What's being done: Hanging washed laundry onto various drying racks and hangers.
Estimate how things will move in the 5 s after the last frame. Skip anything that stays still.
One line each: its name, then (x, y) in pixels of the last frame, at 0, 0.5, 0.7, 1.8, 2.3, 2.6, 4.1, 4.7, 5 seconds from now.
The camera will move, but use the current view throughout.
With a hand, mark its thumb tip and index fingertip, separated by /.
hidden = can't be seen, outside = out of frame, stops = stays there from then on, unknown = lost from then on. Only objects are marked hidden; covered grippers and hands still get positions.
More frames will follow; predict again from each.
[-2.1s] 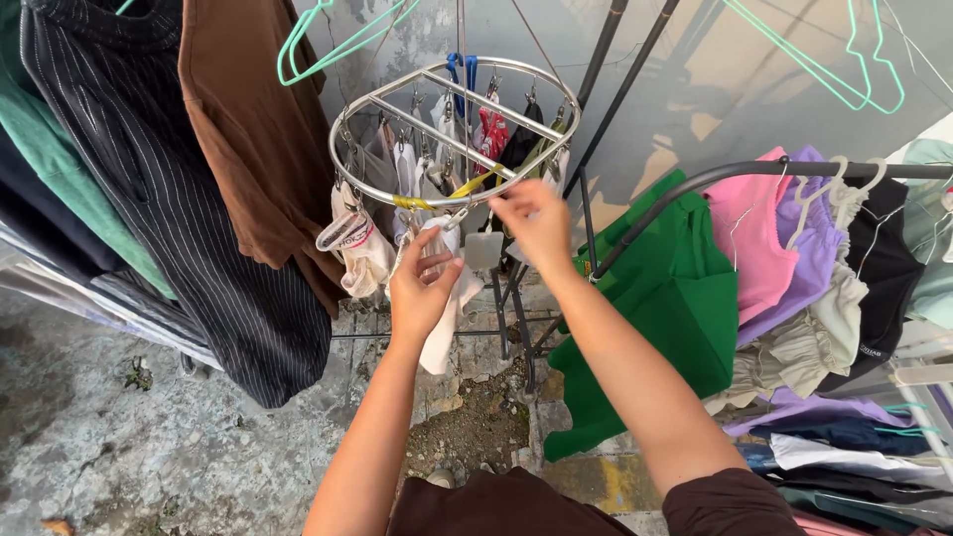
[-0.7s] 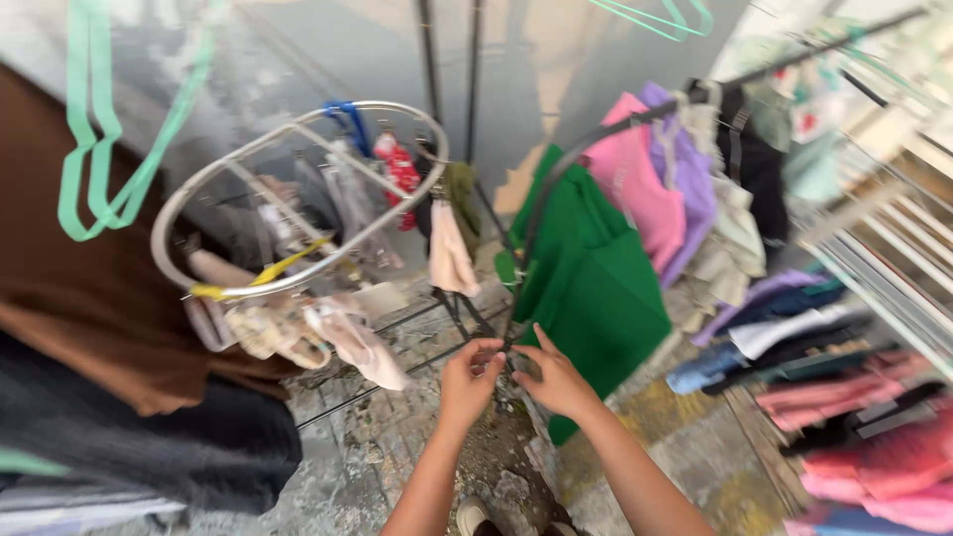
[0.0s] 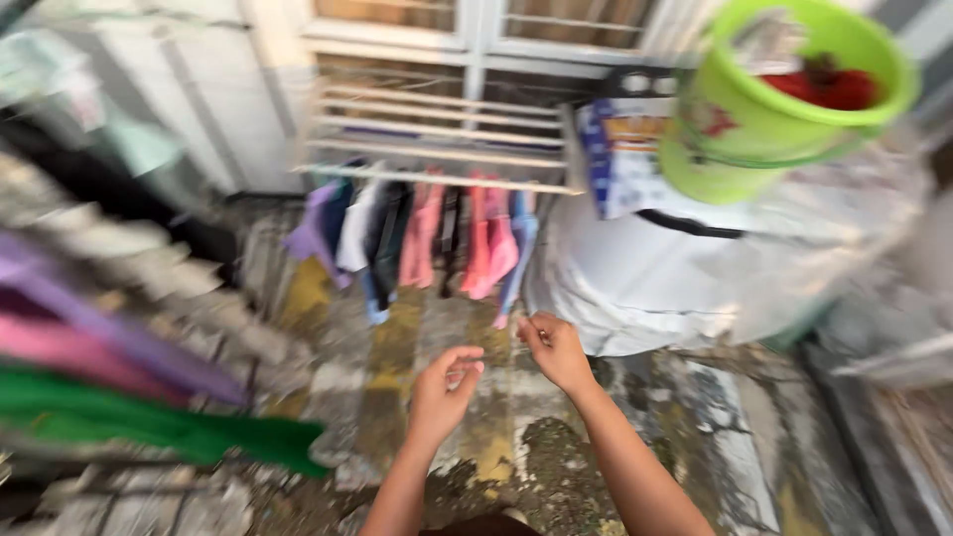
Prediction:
pale pink underwear: (770, 40) (770, 40) (770, 40) (736, 36) (755, 26) (679, 84) (327, 423) outside outside
left hand: (478, 362)/(479, 350) (680, 335)/(680, 320) (724, 245)/(725, 225) (690, 66)/(679, 28) (784, 22)/outside (643, 97)/(628, 81) outside/(233, 529) outside outside
right hand: (519, 326)/(524, 338) (749, 299)/(749, 296) (786, 225)/(789, 216) (758, 4)/(756, 9) outside (749, 9)/(722, 26) (366, 332)/(355, 324) (208, 524)/(209, 519) outside/(132, 521)

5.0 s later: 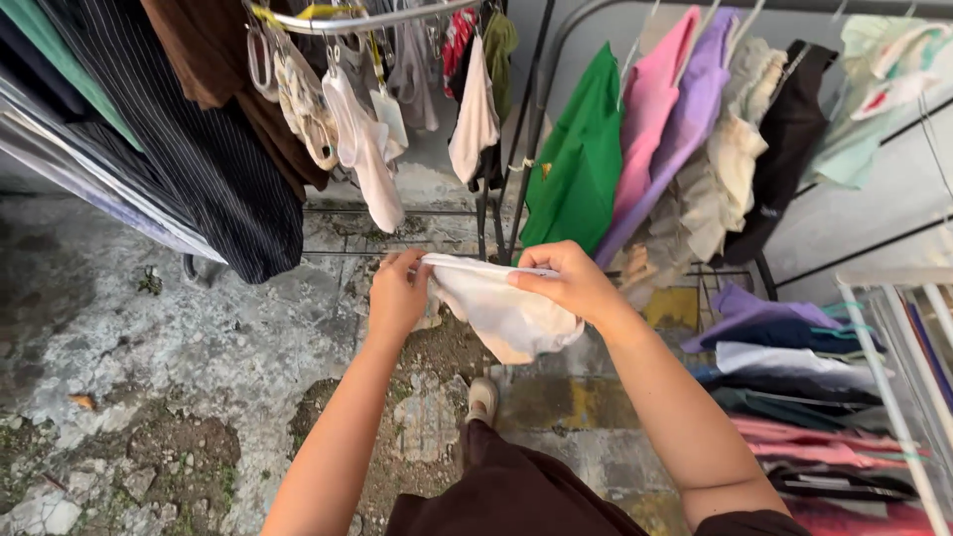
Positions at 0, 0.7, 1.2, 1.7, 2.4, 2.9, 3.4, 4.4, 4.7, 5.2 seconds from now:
pale pink underwear: (503, 308) (414, 244) (435, 204) (434, 235) (441, 200) (435, 231) (424, 177) (410, 162) stops
left hand: (429, 269)/(423, 260) (311, 189)/(308, 205) (341, 165)/(344, 158) (420, 149)/(420, 160) (402, 149)/(379, 124) (420, 178)/(424, 195) (398, 118)/(397, 118) (404, 165)/(407, 157) (407, 182)/(411, 175) (505, 232)/(515, 226)
right hand: (512, 285)/(523, 290) (506, 171)/(505, 183) (503, 135)/(518, 154) (446, 143)/(446, 161) (438, 131)/(442, 137) (422, 124)/(423, 101) (420, 101)/(422, 103) (431, 213)/(443, 188) (450, 234)/(465, 220) (511, 298)/(522, 291)

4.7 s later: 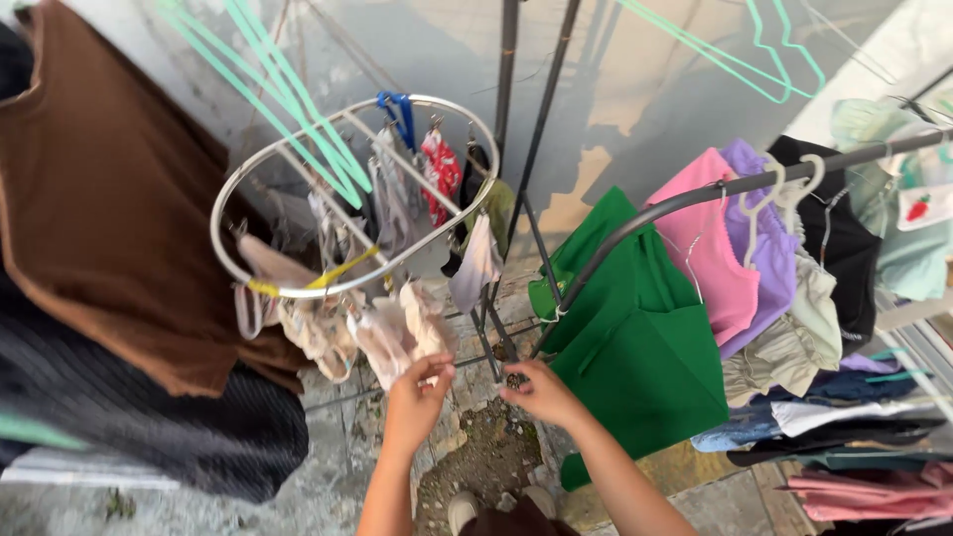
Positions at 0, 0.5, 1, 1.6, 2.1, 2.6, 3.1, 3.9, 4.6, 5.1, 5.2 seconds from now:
left hand: (450, 370)/(449, 357) (596, 416)/(600, 402) outside outside outside unknown
right hand: (501, 394)/(507, 368) (604, 464)/(608, 445) outside outside unknown

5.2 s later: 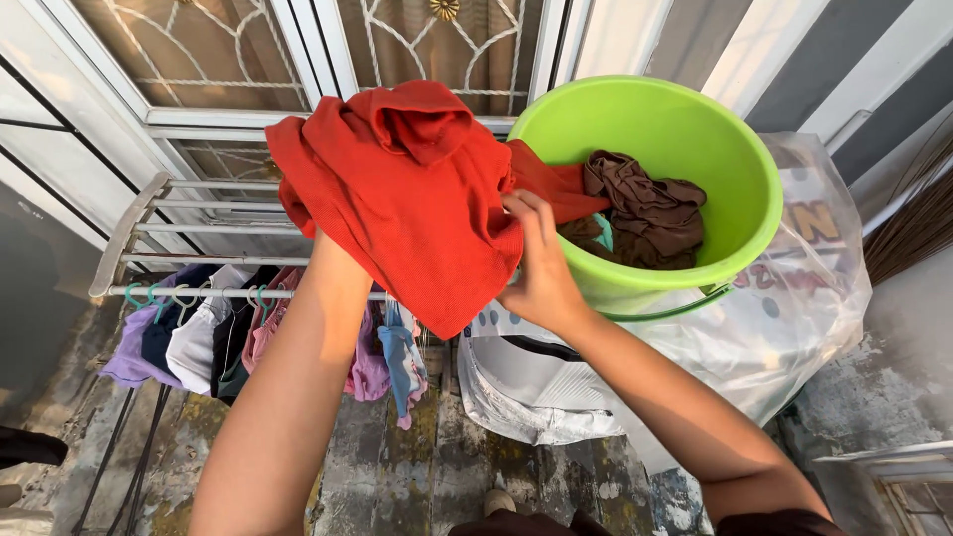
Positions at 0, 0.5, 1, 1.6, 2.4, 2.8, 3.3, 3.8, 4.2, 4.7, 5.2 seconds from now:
red garment with dark gray waistband: (414, 194) (414, 217) (385, 301) (219, 490) outside outside (64, 533) outside outside outside outside
small light gray patterned garment: hidden (672, 126) (613, 257) hidden hidden hidden hidden hidden hidden hidden hidden
left hand: (349, 147)/(375, 124) (316, 188)/(355, 168) (339, 259)/(350, 241) (46, 493)/(94, 464) outside outside outside outside outside outside outside
right hand: (480, 271)/(499, 203) (718, 94)/(725, 70) (428, 376)/(434, 237) (305, 400)/(292, 379) outside outside (76, 385)/(79, 374) outside outside outside outside

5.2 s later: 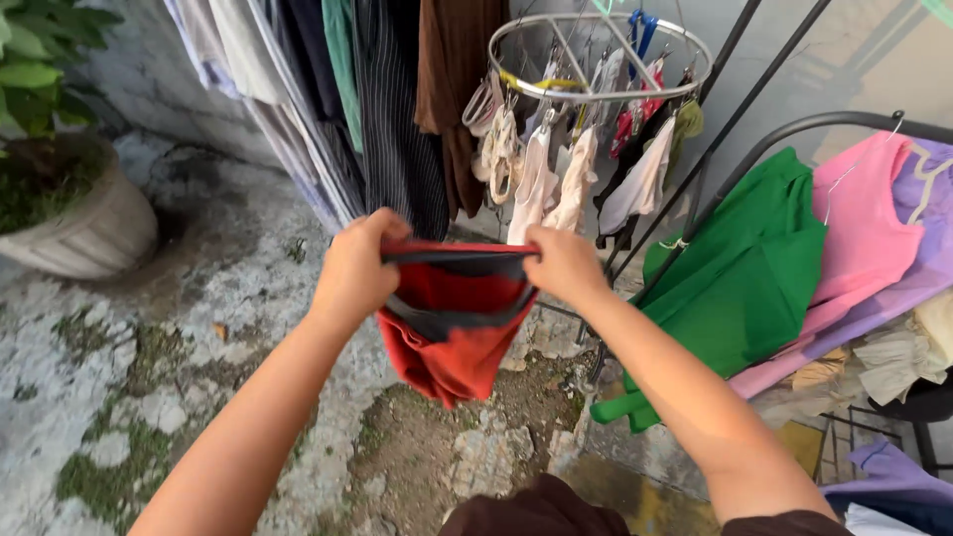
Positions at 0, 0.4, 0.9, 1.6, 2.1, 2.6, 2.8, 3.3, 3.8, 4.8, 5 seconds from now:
red garment with dark gray waistband: (451, 328) (478, 310) (451, 260) (433, 212) (415, 217) (420, 188) (426, 191) (455, 205) (462, 233) (476, 240) (464, 243)
mint green wire hanger: hidden outside outside outside (557, 69) (511, 137) (494, 175) (498, 175) (482, 192) (475, 198) (483, 203)
left hand: (382, 262)/(398, 231) (424, 220)/(437, 225) (439, 151)/(453, 159) (429, 136)/(442, 147) (409, 112)/(425, 120) (428, 109)/(444, 119) (411, 112)/(427, 113) (410, 137)/(426, 146) (431, 174)/(421, 180) (459, 200)/(455, 195) (482, 211)/(470, 211)
right hand: (533, 258)/(531, 250) (568, 236)/(560, 219) outside outside (594, 44)/(574, 98) (553, 143)/(543, 181) (532, 165)/(530, 200) (533, 161)/(546, 185) (506, 177)/(523, 200) (487, 200)/(505, 213) (482, 212)/(500, 213)

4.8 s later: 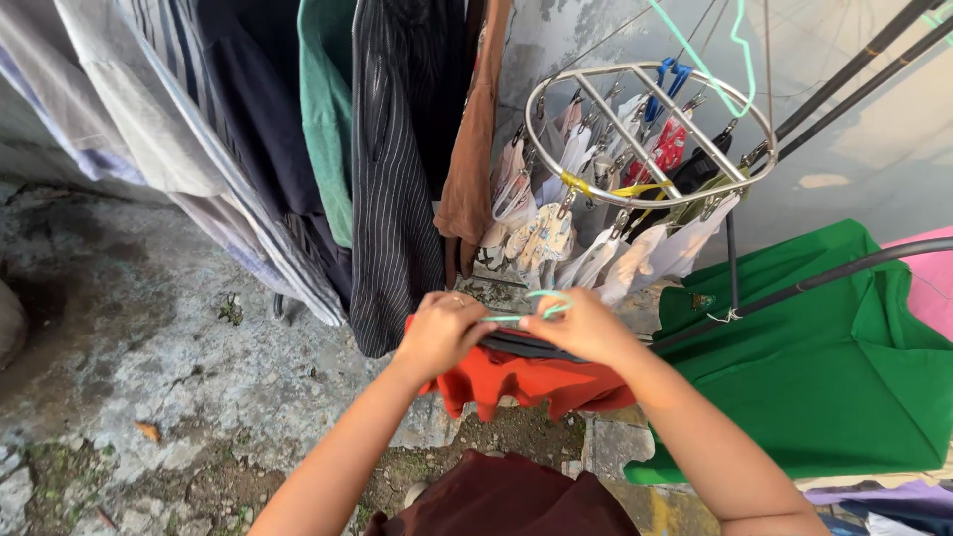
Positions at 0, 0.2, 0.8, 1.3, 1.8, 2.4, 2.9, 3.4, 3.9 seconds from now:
red garment with dark gray waistband: (521, 375) (509, 381) (474, 354) (484, 358) (479, 355) (445, 385) (412, 413) (396, 439) (253, 423)
mint green wire hanger: (509, 319) (522, 326) (498, 290) (496, 296) (492, 298) (449, 307) (378, 295) (345, 315) (171, 310)
left hand: (493, 327)/(484, 318) (523, 337)/(505, 335) (508, 284)/(454, 297) (501, 287)/(452, 294) (500, 289)/(449, 300) (458, 302)/(410, 321) (369, 297)/(330, 281) (384, 345)/(390, 332) (186, 366)/(199, 363)
right hand: (525, 321)/(546, 331) (527, 343)/(546, 338) (577, 221)/(614, 201) (680, 206)/(720, 182) (630, 224)/(648, 200) (495, 342)/(491, 322) (438, 330)/(434, 339) (389, 360)/(373, 364) (287, 357)/(279, 355)

